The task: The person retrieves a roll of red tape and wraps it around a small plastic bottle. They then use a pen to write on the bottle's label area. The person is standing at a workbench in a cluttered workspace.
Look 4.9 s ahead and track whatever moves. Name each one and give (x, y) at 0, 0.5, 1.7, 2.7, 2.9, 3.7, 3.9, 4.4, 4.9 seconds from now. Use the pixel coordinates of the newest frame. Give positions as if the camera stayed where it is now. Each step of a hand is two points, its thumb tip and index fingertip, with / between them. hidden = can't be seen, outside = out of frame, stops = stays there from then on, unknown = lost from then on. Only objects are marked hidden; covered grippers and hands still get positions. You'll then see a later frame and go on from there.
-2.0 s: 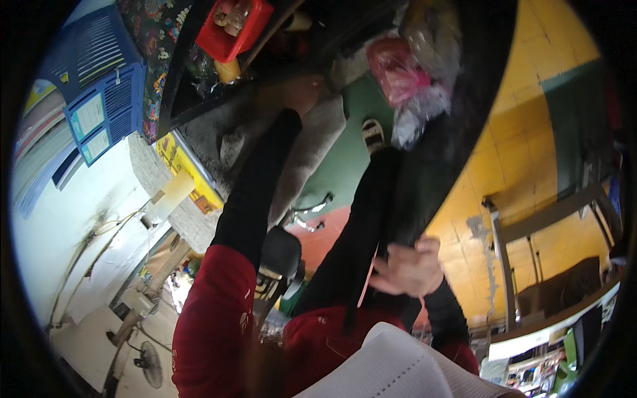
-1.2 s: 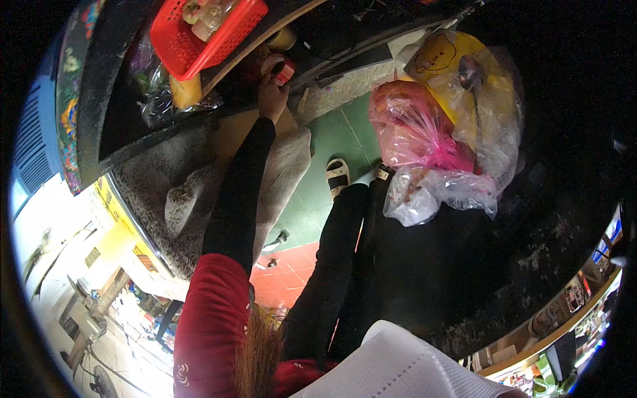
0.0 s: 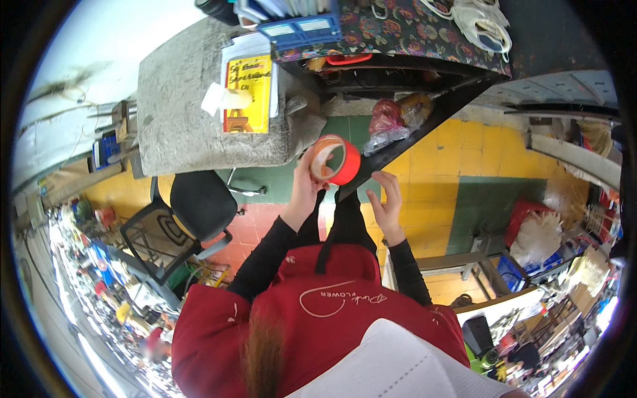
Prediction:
red tape roll: (334, 160) (322, 173) (168, 121) (141, 123) (129, 124) (111, 132) (118, 125) (68, 106) hidden
left hand: (308, 150)/(325, 153) (285, 140)/(320, 157) (143, 118)/(160, 90) (125, 121)/(130, 90) (116, 129)/(115, 97) (97, 155)/(91, 108) (111, 144)/(98, 105) (54, 145)/(57, 98) unknown
right hand: (367, 191)/(374, 176) (329, 164)/(327, 135) (184, 134)/(211, 90) (171, 138)/(161, 125) (161, 139)/(153, 126) (150, 136)/(146, 127) (148, 131)/(145, 118) (93, 116)/(82, 101) unknown

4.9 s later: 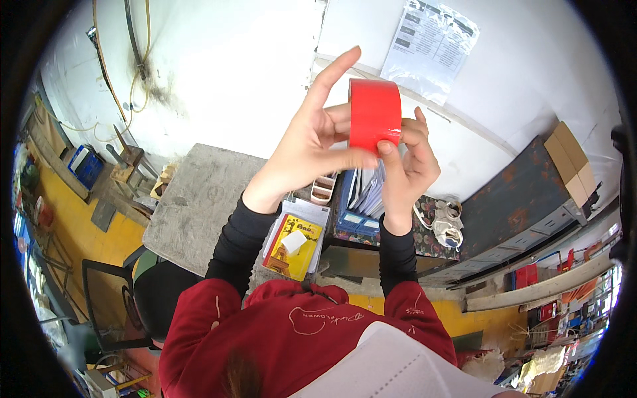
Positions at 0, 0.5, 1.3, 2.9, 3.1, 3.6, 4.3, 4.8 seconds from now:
red tape roll: (375, 116) (375, 135) (379, 119) (330, 245) (327, 243) (331, 249) (327, 256) (327, 260)
left hand: (372, 149)/(341, 51) (371, 176)/(340, 57) (359, 166)/(331, 80) (324, 253)/(320, 240) (326, 253)/(309, 244) (330, 261)/(317, 241) (330, 269)/(316, 243) (330, 272)/(320, 245)
right hand: (371, 142)/(384, 133) (378, 156)/(387, 158) (382, 168)/(389, 153) (352, 220)/(341, 239) (350, 224)/(337, 239) (341, 274)/(332, 251) (321, 278)/(336, 263) (319, 274)/(334, 263)

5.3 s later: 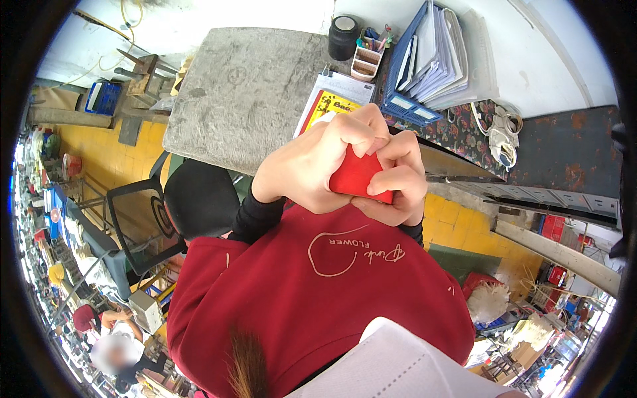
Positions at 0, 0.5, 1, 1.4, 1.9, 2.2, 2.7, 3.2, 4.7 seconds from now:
red tape roll: (361, 174) (351, 149) (368, 115) (360, 117) (373, 122) (365, 129) (358, 138) (350, 142) (357, 141)
left hand: (365, 191)/(360, 159) (351, 172)/(333, 121) (344, 121)/(346, 108) (329, 112)/(329, 106) (340, 121)/(336, 96) (343, 127)/(346, 114) (337, 130)/(337, 123) (328, 121)/(334, 117) (341, 132)/(339, 112)
right hand: (349, 198)/(371, 191) (372, 198)/(380, 129) (353, 153)/(367, 133) (348, 147)/(355, 129) (354, 143)/(365, 128) (348, 151)/(358, 137) (340, 161)/(351, 145) (337, 171)/(346, 152) (341, 153)/(351, 141)

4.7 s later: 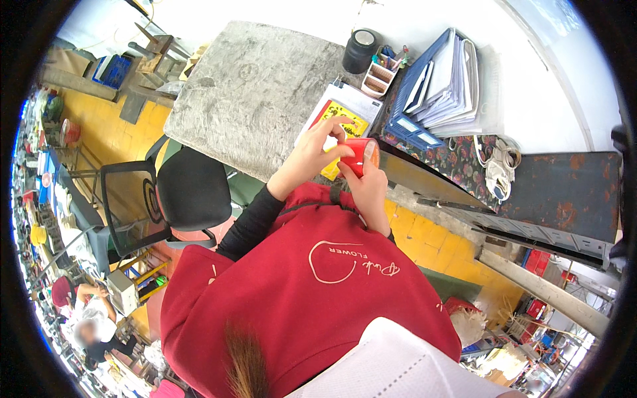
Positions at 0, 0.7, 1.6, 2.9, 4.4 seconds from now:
red tape roll: (359, 157) (312, 172) (331, 196) (344, 174) (342, 175)
left hand: (346, 147)/(348, 126) (297, 150)/(301, 144) (281, 164)/(283, 158) (326, 139)/(330, 136) (330, 156)/(342, 135)
right hand: (342, 166)/(353, 156) (309, 200)/(311, 185) (341, 214)/(338, 207) (343, 194)/(346, 190) (341, 196)/(343, 192)

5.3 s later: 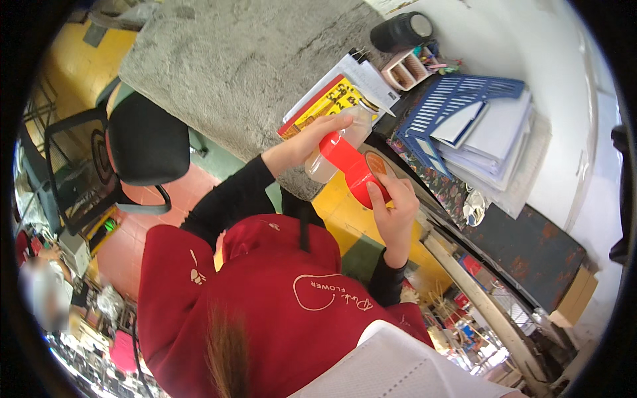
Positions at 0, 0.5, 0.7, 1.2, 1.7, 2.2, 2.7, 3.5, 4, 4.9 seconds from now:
red tape roll: (370, 180) (399, 227) (404, 229) (415, 229) (390, 241) (411, 236) (397, 236) (384, 268) (393, 242) (365, 266)
small translucent plastic bottle: (338, 145) (342, 187) (346, 203) (358, 210) (361, 225) (364, 244) (345, 237) (347, 260) (343, 266) (327, 246)
left hand: (347, 117)/(357, 124) (329, 136)/(360, 143) (336, 161)/(360, 160) (354, 171)/(368, 158) (361, 194)/(377, 166) (355, 225)/(365, 170) (305, 223)/(362, 168) (339, 256)/(347, 189) (322, 250)/(349, 190) (331, 218)/(337, 181)
right hand: (368, 185)/(375, 177) (390, 214)/(399, 205) (400, 215)/(402, 210) (414, 216)/(417, 209) (391, 224)/(422, 199) (421, 218)/(439, 192) (409, 220)/(440, 201) (394, 244)/(397, 227) (401, 218)/(391, 197) (374, 240)/(372, 221)

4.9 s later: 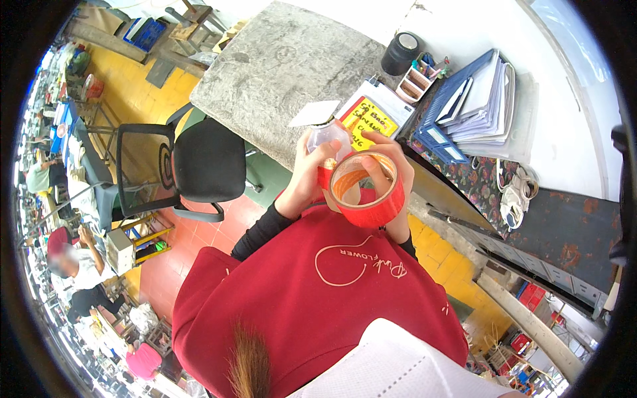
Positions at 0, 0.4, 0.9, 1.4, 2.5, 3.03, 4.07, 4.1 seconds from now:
red tape roll: (367, 189) (365, 188) (375, 180) (381, 169) (379, 181) (353, 194) (384, 187) (384, 187)
small translucent plastic bottle: (329, 159) (328, 170) (330, 171) (337, 170) (337, 178) (333, 155) (338, 190) (338, 190)
left hand: (332, 140)/(340, 127) (326, 147)/(340, 136) (323, 145)/(340, 134) (324, 135)/(347, 132) (334, 149)/(347, 137) (340, 143)/(339, 131) (329, 173)/(345, 146) (328, 175)/(344, 147)
right hand: (366, 154)/(366, 147) (366, 158)/(364, 155) (381, 151)/(378, 152) (390, 147)/(409, 142) (379, 157)/(373, 153) (352, 177)/(354, 162) (386, 162)/(380, 158) (386, 163)/(380, 159)

